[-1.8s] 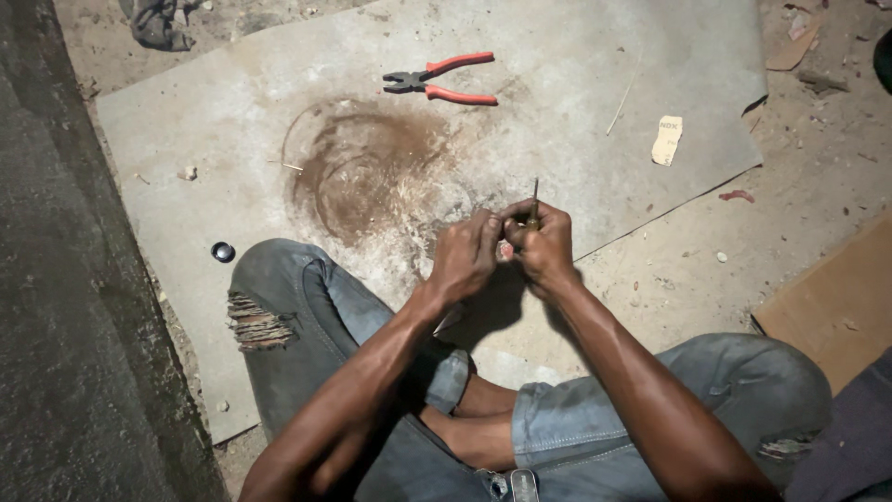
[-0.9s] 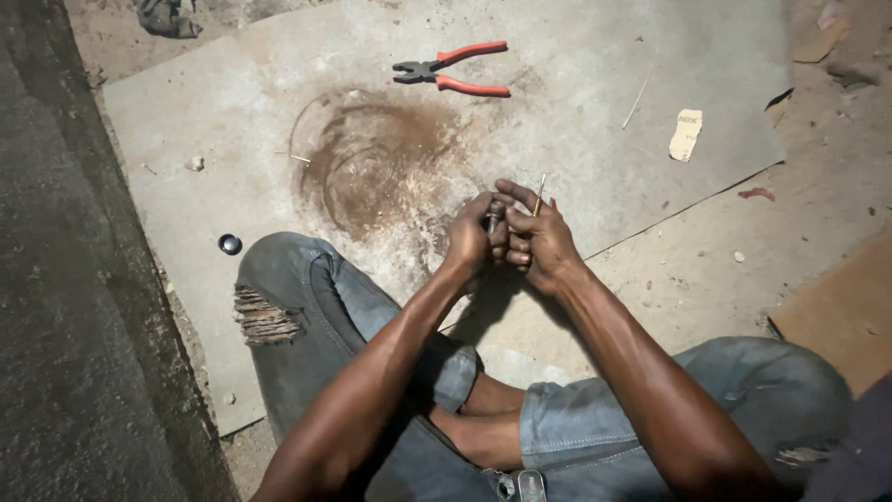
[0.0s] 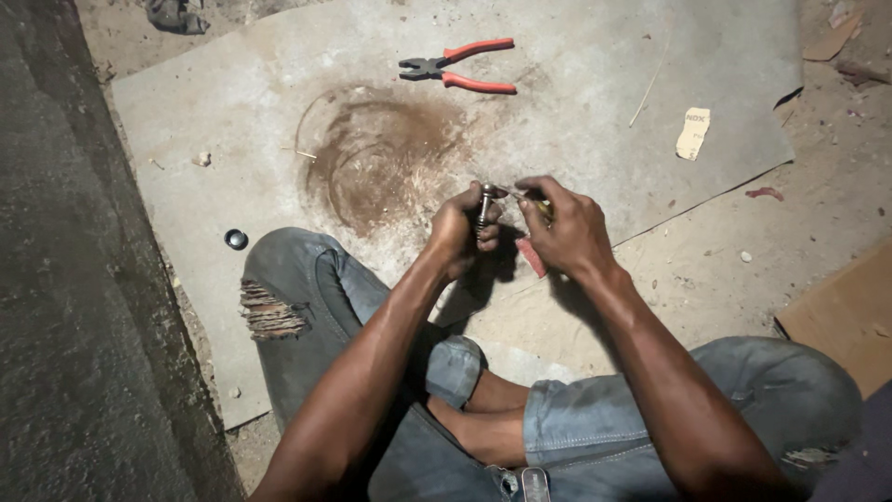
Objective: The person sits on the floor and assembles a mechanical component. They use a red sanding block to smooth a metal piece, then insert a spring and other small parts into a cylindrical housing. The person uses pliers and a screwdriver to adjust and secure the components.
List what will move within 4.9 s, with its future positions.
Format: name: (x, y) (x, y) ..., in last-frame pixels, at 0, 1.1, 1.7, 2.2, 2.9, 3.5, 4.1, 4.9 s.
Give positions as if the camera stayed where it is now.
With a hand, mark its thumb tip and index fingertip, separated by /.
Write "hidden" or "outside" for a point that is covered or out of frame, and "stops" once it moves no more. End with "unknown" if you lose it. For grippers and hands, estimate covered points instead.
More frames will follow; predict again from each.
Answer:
grooved metal shaft: (484, 208) (511, 235) (489, 223) (497, 232) (490, 221) (483, 222) (494, 228) (459, 221)
yellow-handled screwdriver: (535, 205) (537, 258) (538, 258) (528, 260) (530, 254) (546, 252) (533, 260) (555, 245)
left hand: (474, 184)/(494, 200) (501, 216)/(504, 242) (485, 196)/(491, 230) (499, 208)/(500, 238) (483, 197)/(491, 218) (480, 193)/(499, 221) (497, 206)/(509, 235) (444, 182)/(470, 196)
right hand: (526, 205)/(523, 187) (538, 235)/(528, 223) (530, 225)/(520, 214) (536, 235)/(525, 224) (524, 225)/(514, 217) (532, 227)/(520, 215) (531, 232)/(524, 223) (533, 204)/(534, 198)

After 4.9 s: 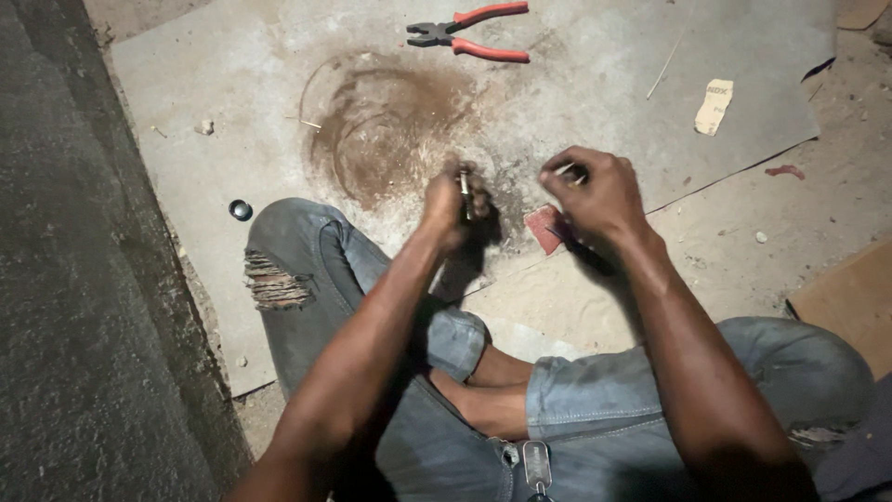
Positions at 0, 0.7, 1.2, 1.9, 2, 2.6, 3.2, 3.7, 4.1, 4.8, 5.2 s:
grooved metal shaft: (466, 194) (474, 188) (491, 182) (496, 178) (497, 179) (491, 175) (496, 178) (482, 171) (489, 168) stops
yellow-handled screwdriver: (570, 173) (566, 209) (535, 204) stops
narrow folded red sandpaper strip: hidden (569, 185) (567, 159) (555, 169) (554, 171) (559, 150) (531, 170) (499, 190) (502, 191) (500, 188) (497, 199)
left hand: (451, 153)/(477, 168) (462, 152)/(477, 147) (471, 159)/(479, 155) (488, 162)/(493, 160) (490, 161)/(495, 162) (483, 160)/(486, 158) (488, 162)/(488, 160) (484, 162)/(486, 164) (492, 163)/(494, 166) (492, 164)/(497, 174) (494, 166)/(498, 164)
right hand: (542, 175)/(543, 169) (574, 201)/(591, 185) (568, 163)/(572, 136) (556, 159)/(556, 150) (563, 156)/(567, 140) (566, 147)/(564, 158) (532, 172)/(532, 162) (495, 216)/(486, 205) (494, 212)/(487, 199) (492, 210)/(487, 211) (498, 225)/(487, 209)

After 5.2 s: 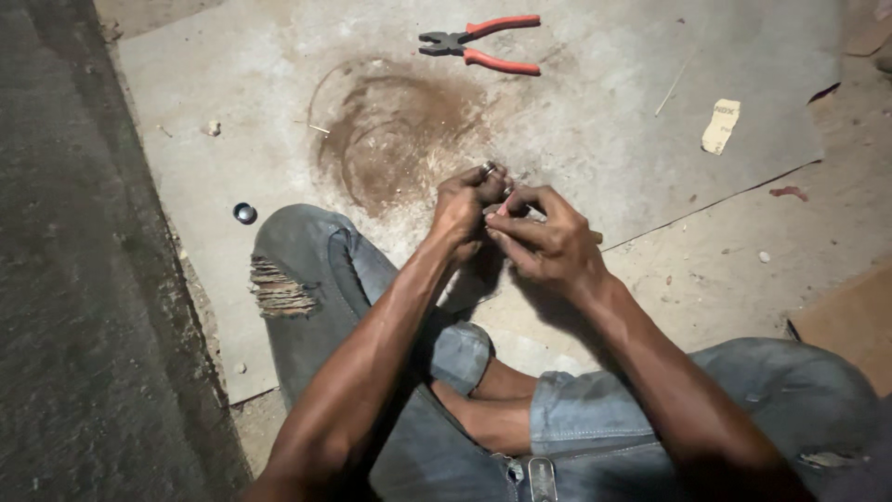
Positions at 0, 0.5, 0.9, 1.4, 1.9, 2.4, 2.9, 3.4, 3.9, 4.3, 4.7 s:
narrow folded red sandpaper strip: (505, 211) (524, 188) (515, 194) (532, 179) (514, 200) (520, 203) (533, 190) (556, 186) (514, 206) stops
left hand: (500, 176)/(504, 174) (493, 177)/(496, 164) (494, 177)/(499, 167) (494, 190)/(500, 174) (498, 182)/(505, 168) (502, 180)/(508, 172) (494, 182)/(497, 170) (496, 177)/(498, 148) (491, 175)/(497, 160) (493, 178)/(497, 162) (496, 180)/(501, 166)
right hand: (506, 237)/(495, 220) (514, 207)/(517, 192) (505, 215)/(506, 216) (517, 202)/(514, 199) (493, 219)/(494, 220) (509, 231)/(507, 229) (514, 217)/(513, 211) (559, 193)/(564, 180) (499, 235)/(500, 230) (500, 220)/(503, 224) (511, 215)/(510, 212)

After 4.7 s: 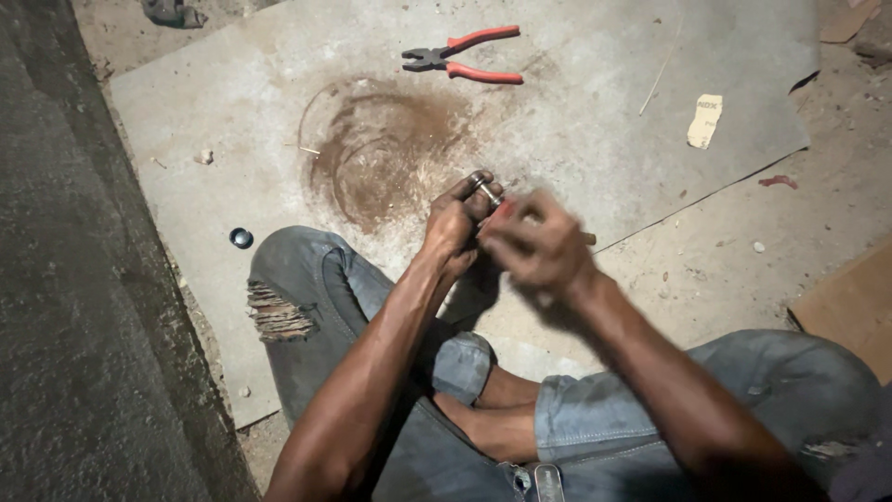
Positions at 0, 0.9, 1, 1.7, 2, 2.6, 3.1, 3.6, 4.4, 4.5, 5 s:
grooved metal shaft: (492, 197) (492, 187) (489, 189) (493, 189) (488, 191) (490, 198) (491, 197) (467, 178) (521, 206) (546, 205) (501, 192)
narrow folded red sandpaper strip: (502, 211) (505, 207) (514, 197) (510, 208) (502, 213) (520, 201) (534, 192) (482, 195) (539, 223) (565, 222) (526, 199)
left hand: (485, 190)/(489, 176) (491, 186)/(496, 180) (485, 186)/(492, 181) (490, 189)/(497, 181) (490, 194)/(493, 184) (482, 192)/(493, 187) (481, 187)/(492, 185) (465, 177)/(468, 175) (517, 201)/(521, 195) (543, 197)/(548, 194) (492, 190)/(502, 189)
right hand: (499, 224)/(497, 222) (485, 240)/(487, 232) (497, 227)/(499, 221) (498, 221)/(499, 218) (492, 231)/(493, 228) (510, 211)/(513, 199) (538, 196)/(542, 184) (471, 223)/(472, 209) (515, 247)/(523, 234) (543, 245)/(550, 231) (513, 219)/(515, 208)

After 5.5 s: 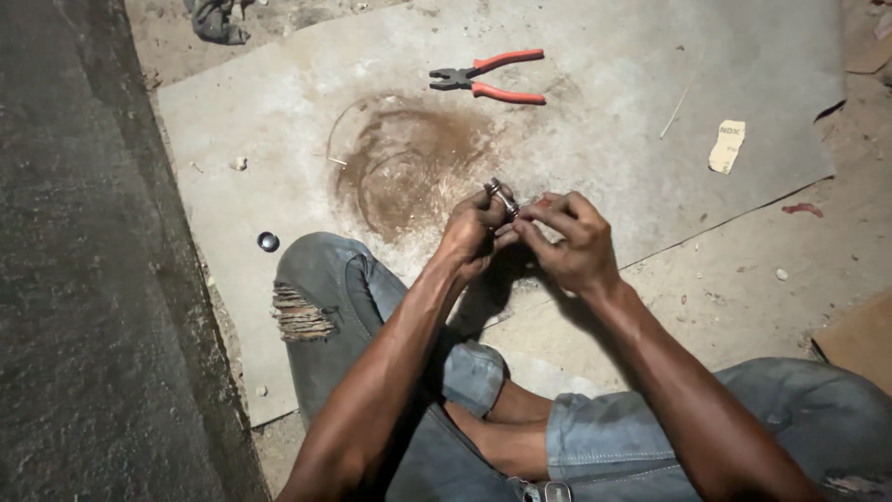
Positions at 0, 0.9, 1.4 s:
narrow folded red sandpaper strip: (541, 205) (523, 219) (576, 203)
right hand: (513, 237)/(517, 229) (501, 249)/(503, 237) (571, 204)/(575, 198)

